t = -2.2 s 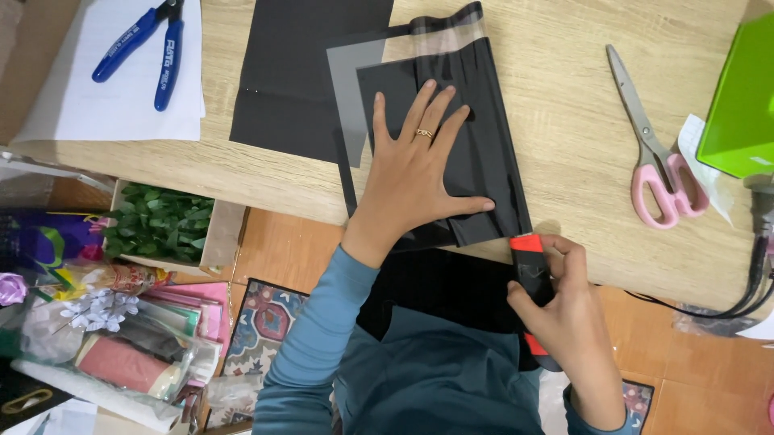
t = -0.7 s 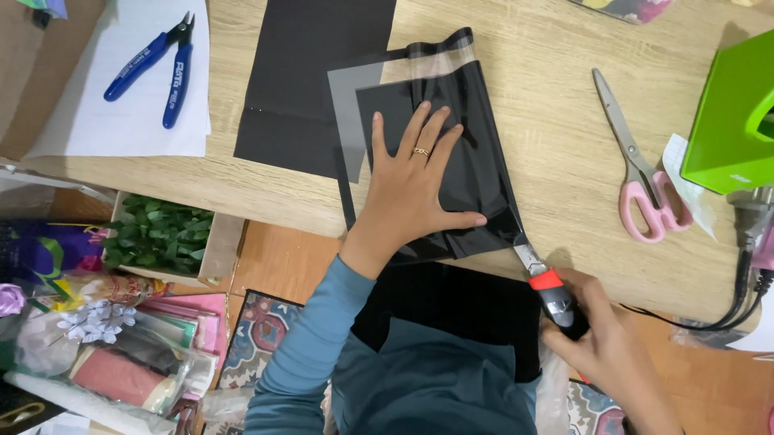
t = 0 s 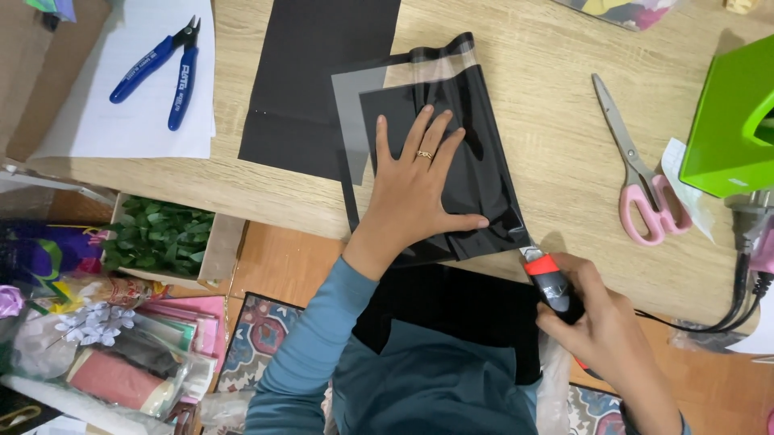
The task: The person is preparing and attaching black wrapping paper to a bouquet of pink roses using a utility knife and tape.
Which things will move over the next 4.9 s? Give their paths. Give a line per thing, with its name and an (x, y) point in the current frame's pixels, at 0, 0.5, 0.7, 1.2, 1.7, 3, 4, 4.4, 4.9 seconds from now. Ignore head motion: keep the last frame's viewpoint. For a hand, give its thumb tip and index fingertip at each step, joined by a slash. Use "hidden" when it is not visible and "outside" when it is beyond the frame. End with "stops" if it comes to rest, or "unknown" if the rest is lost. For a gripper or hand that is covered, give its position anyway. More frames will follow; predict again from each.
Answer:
red and black utility knife: (554, 288) (558, 285) (557, 273) (548, 237) (539, 204) (523, 128) (519, 98) (597, 118) (608, 155)
left hand: (492, 223)/(460, 131) (492, 222)/(459, 130) (492, 223)/(460, 130) (491, 223)/(460, 129) (490, 223)/(458, 127) (484, 221)/(458, 129) (485, 220)/(457, 131) (490, 219)/(457, 118) (353, 129)/(337, 84)
right hand: (543, 314)/(551, 265) (554, 313)/(555, 264) (547, 297)/(552, 248) (540, 264)/(548, 213) (530, 225)/(538, 181) (511, 151)/(521, 97) (508, 122)/(516, 66) (592, 139)/(599, 90) (498, 198)/(496, 162)

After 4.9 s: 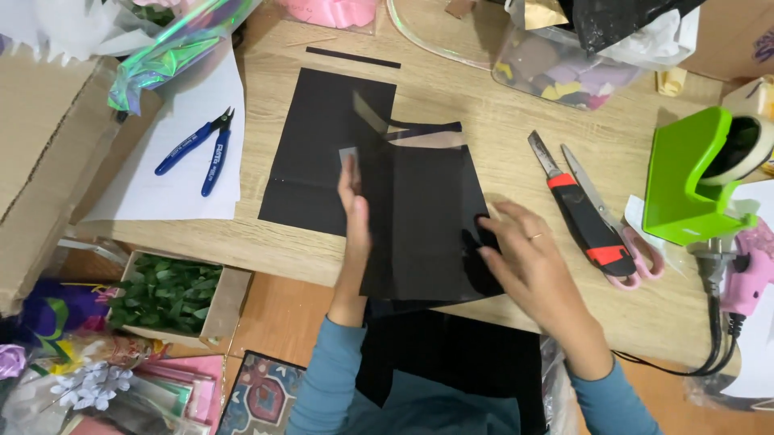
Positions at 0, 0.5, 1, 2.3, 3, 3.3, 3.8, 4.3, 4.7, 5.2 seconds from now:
black wrapping sheet with clear border: (421, 217) (401, 215) (398, 138) (439, 71) (451, 63) (461, 56) (466, 60) (464, 81) stops
black wrapping sheet with clear border: hidden (434, 234) (434, 234) (434, 234) (434, 234) (434, 234) (434, 234) (434, 234) (437, 225) (418, 252)
clear plastic tub of paper scraps: (566, 63) (566, 63) (566, 63) (566, 63) (566, 34) (561, 30) (551, 39) (563, 66) stops
left hand: (357, 195)/(344, 158) (361, 207)/(348, 172) (335, 138)/(347, 91) (428, 107)/(439, 88) (474, 105)/(458, 74) (471, 107)/(466, 85) (472, 97)/(463, 71) (333, 137)/(344, 101) (285, 286)/(295, 267) (299, 302)/(307, 279)
right hand: (483, 251)/(479, 220) (447, 274)/(450, 234) (467, 253)/(463, 231) (568, 90)/(560, 75) (582, 20)/(590, 10) (577, 18)/(586, 10) (553, 41)/(560, 25) (497, 182)/(493, 158) (410, 319)/(388, 300) (411, 347)/(451, 344)

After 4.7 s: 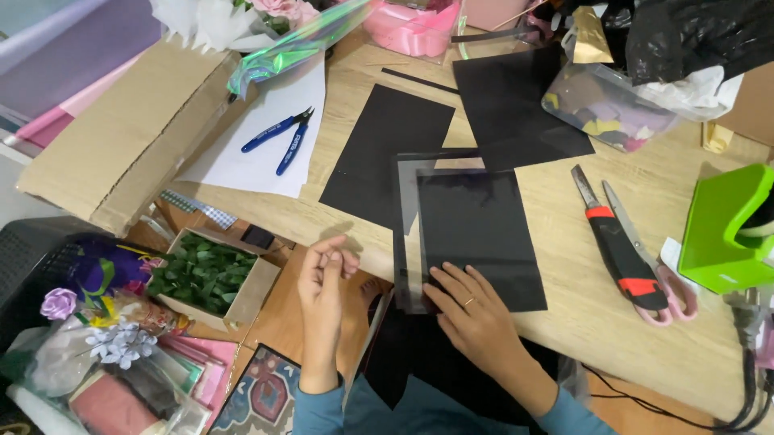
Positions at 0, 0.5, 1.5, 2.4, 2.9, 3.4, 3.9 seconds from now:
black wrapping sheet with clear border: (472, 236) (451, 256) (508, 260) (497, 272) (494, 275) (489, 279) (483, 278)
left hand: (335, 254)/(347, 239) (347, 268)/(356, 250) (495, 296)/(498, 256) (493, 284)/(485, 223) (495, 287)/(484, 237) (473, 235)/(457, 216) (477, 235)/(458, 219)
right hand: (439, 309)/(422, 285) (438, 331)/(476, 335) (586, 222)/(595, 228) (558, 290)/(530, 271) (558, 297)/(526, 286) (569, 310)/(534, 293) outside

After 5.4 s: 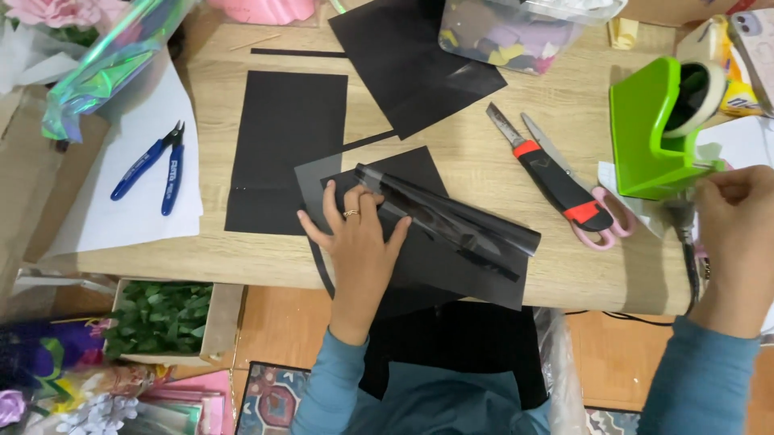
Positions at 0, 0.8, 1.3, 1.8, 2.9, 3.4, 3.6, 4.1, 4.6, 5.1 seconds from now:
black wrapping sheet with clear border: (438, 248) (428, 242) (414, 247) (407, 241) (411, 235) (445, 237) (485, 191) (474, 146) stops
black wrapping sheet with clear border: (405, 169) (405, 169) (405, 169) (405, 169) (405, 169) (405, 169) (405, 169) (399, 234) (389, 220) (388, 222)
small piece of clear tape: (714, 173) (621, 209) (408, 222) (404, 226) (421, 236) hidden hidden hidden hidden hidden
left hand: (406, 218)/(381, 206) (403, 222)/(375, 208) (399, 224)/(374, 208) (389, 216)/(374, 206) (395, 215)/(372, 203) (342, 217)/(346, 200) (294, 277)/(299, 269) (341, 301)/(339, 328) (357, 311)/(361, 281) (416, 265)/(376, 221)
right hand: (706, 188)/(711, 187) (632, 201)/(633, 195) (418, 226)/(416, 227) (418, 228)/(417, 228) (435, 244)/(460, 231) (513, 236)/(508, 203) (559, 180)/(565, 152) (482, 231)/(489, 199) (400, 305)/(385, 275) (433, 276)/(455, 227)

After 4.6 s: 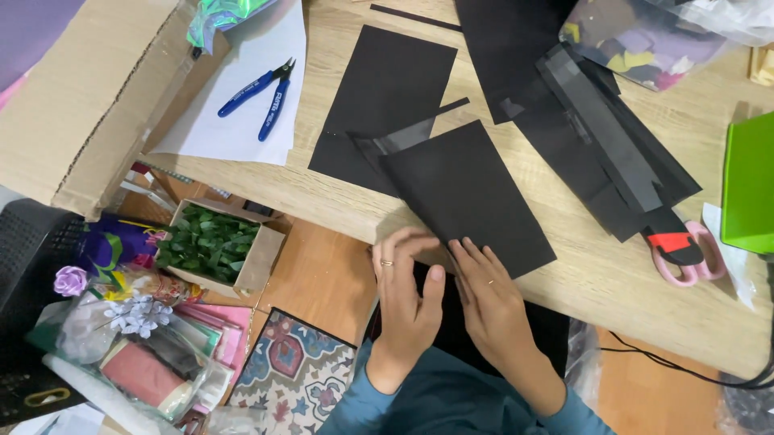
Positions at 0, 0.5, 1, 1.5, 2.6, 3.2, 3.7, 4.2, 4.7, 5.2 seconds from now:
black wrapping sheet with clear border: (462, 199) (456, 203) (460, 203) (465, 204) (468, 214) stops
small piece of clear tape: hidden hidden hidden hidden hidden outside outside (728, 253) (466, 155) (459, 160)
left hand: (434, 266)/(437, 242) (489, 244)/(461, 192) (495, 237)/(468, 192) (497, 233)/(472, 183) (502, 247)/(454, 161) (499, 246)/(452, 161) (501, 247)/(454, 162) (503, 245)/(454, 161) (502, 253)/(447, 161) (502, 254)/(448, 159)
right hand: (461, 279)/(455, 245) (501, 260)/(539, 217) (521, 238)/(511, 230) (524, 239)/(513, 231) outside outside outside (754, 237)/(765, 242) (472, 156)/(470, 161) (466, 158)/(466, 168)

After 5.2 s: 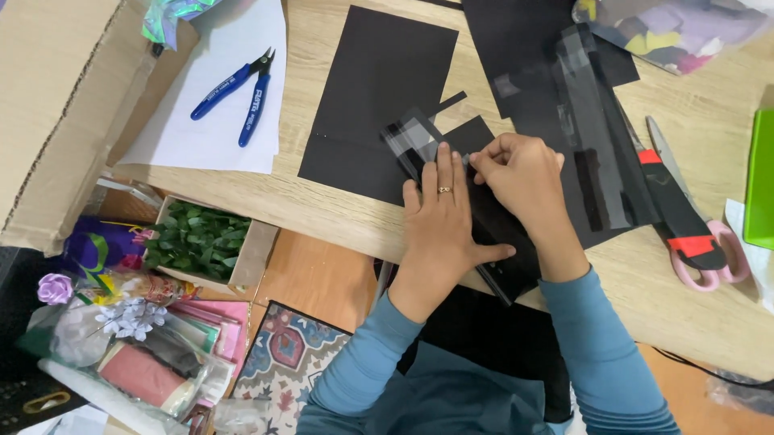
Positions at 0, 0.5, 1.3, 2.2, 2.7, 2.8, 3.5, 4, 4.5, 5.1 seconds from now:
black wrapping sheet with clear border: (474, 208) (475, 207) (480, 207) (478, 208) (463, 193) (457, 183) outside outside outside (271, 149)
pink rose bouquet with cardboard base: (66, 73) (66, 73) (66, 73) (66, 73) (66, 73) (66, 73) (66, 73) (66, 73) (150, 123) (403, 244)
left hand: (516, 261)/(455, 158) (512, 258)/(459, 159) (514, 258)/(454, 161) (456, 221)/(404, 168) (484, 235)/(396, 180) (456, 234)/(387, 179) outside outside (21, 201)/(32, 192) (296, 177)/(284, 176)
right hand: (476, 158)/(476, 168) (477, 164)/(479, 173) (469, 155)/(487, 163) (488, 317)/(506, 249) (465, 302)/(455, 265) (471, 313)/(461, 275) (467, 233)/(453, 213) (83, 63)/(173, 70) (152, 189)/(229, 116) (432, 290)/(422, 230)

